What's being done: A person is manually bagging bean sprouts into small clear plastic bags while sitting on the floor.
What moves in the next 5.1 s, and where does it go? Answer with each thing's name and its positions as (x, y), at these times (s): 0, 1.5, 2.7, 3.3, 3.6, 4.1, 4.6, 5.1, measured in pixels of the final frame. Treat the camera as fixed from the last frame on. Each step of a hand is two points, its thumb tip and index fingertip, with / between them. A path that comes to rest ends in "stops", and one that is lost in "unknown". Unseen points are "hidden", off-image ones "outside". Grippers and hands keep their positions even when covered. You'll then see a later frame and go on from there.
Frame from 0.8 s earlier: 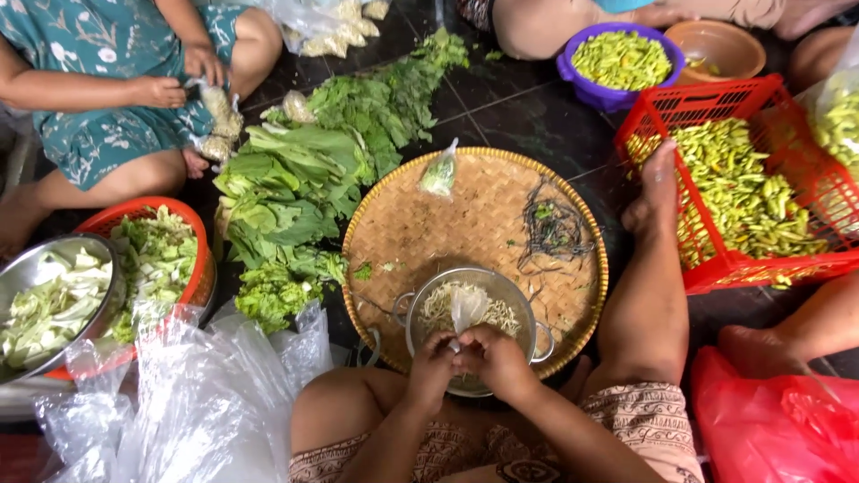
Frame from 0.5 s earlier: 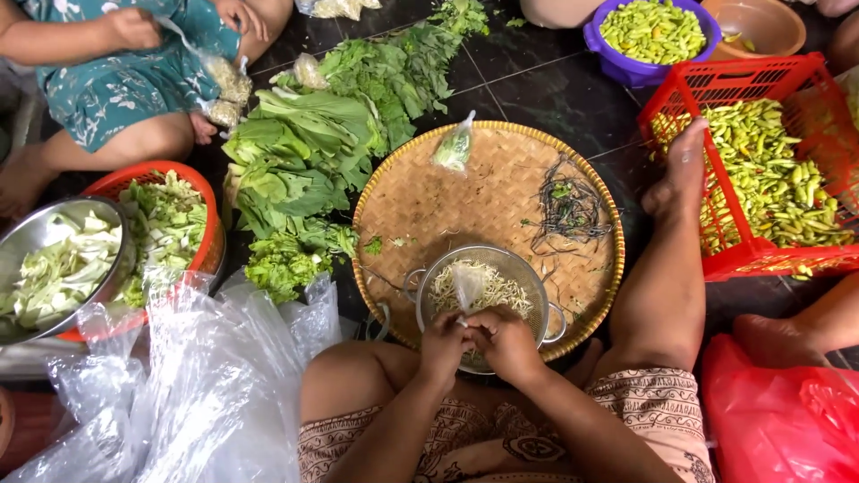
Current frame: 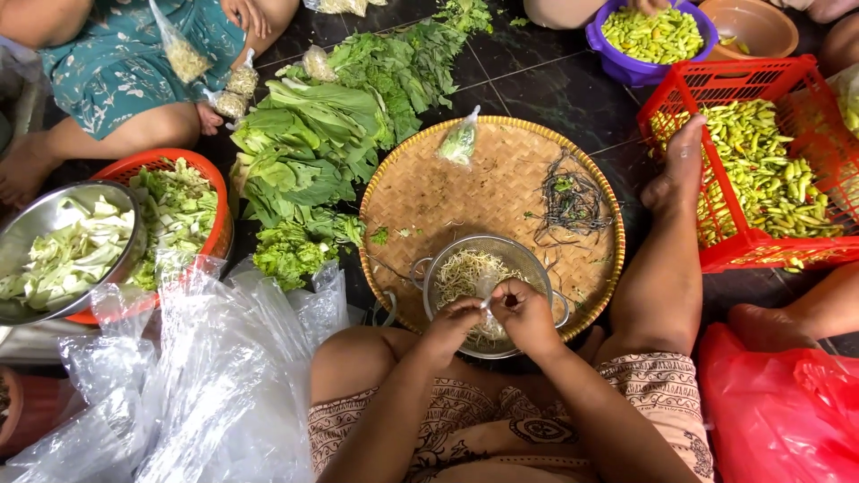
small clear bag filled with bean sprouts: (489, 317) (489, 362) (270, 49) stops
small clear plastic bag: hidden hidden hidden hidden (393, 291) (503, 294) (491, 243) (482, 271)
left hand: (485, 316)/(489, 308) (495, 329)/(494, 333) (276, 304)/(273, 311) (174, 284)/(165, 276) (383, 299)/(393, 290) (434, 313)/(439, 300) (473, 281)/(471, 289) (474, 300)/(480, 292)
right hand: (495, 303)/(492, 298) (508, 313)/(506, 309) (491, 344)/(484, 336) (492, 346)/(492, 336) (440, 345)/(461, 275) (587, 272)/(581, 268) (466, 315)/(482, 295) (510, 300)/(504, 282)

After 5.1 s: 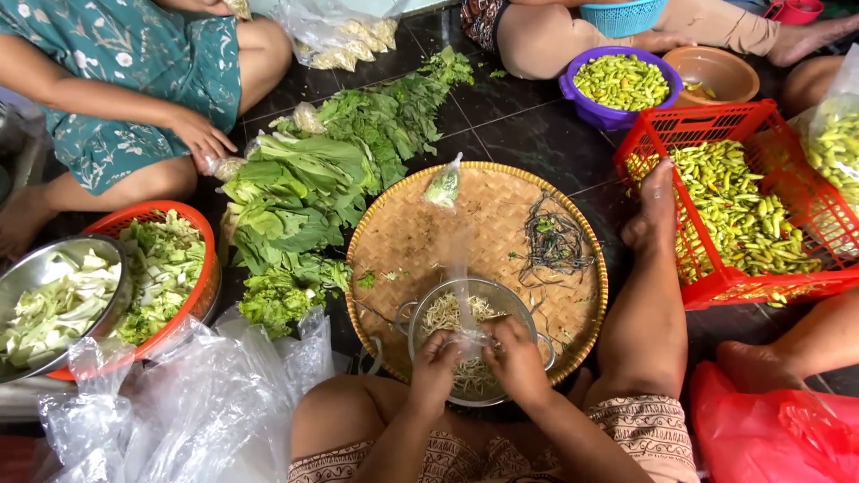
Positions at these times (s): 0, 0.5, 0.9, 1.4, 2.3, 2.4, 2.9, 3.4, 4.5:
small clear plastic bag: (464, 317) (476, 340) (469, 335) (455, 317) (448, 316) (447, 321) (439, 345) (426, 328) (467, 321)
left hand: (456, 346)/(463, 338) (456, 338)/(460, 348) (468, 360)/(466, 349) (473, 359)/(466, 358) (443, 341)/(444, 339) (445, 341)/(448, 334) (436, 349)/(438, 305) (425, 341)/(411, 292) (479, 336)/(459, 294)
right hand: (493, 346)/(486, 328) (501, 346)/(487, 336) (492, 340)/(481, 341) (487, 339)/(482, 339) (467, 351)/(453, 343) (469, 349)/(462, 348) (449, 353)/(439, 347) (468, 343)/(457, 315) (495, 331)/(470, 307)

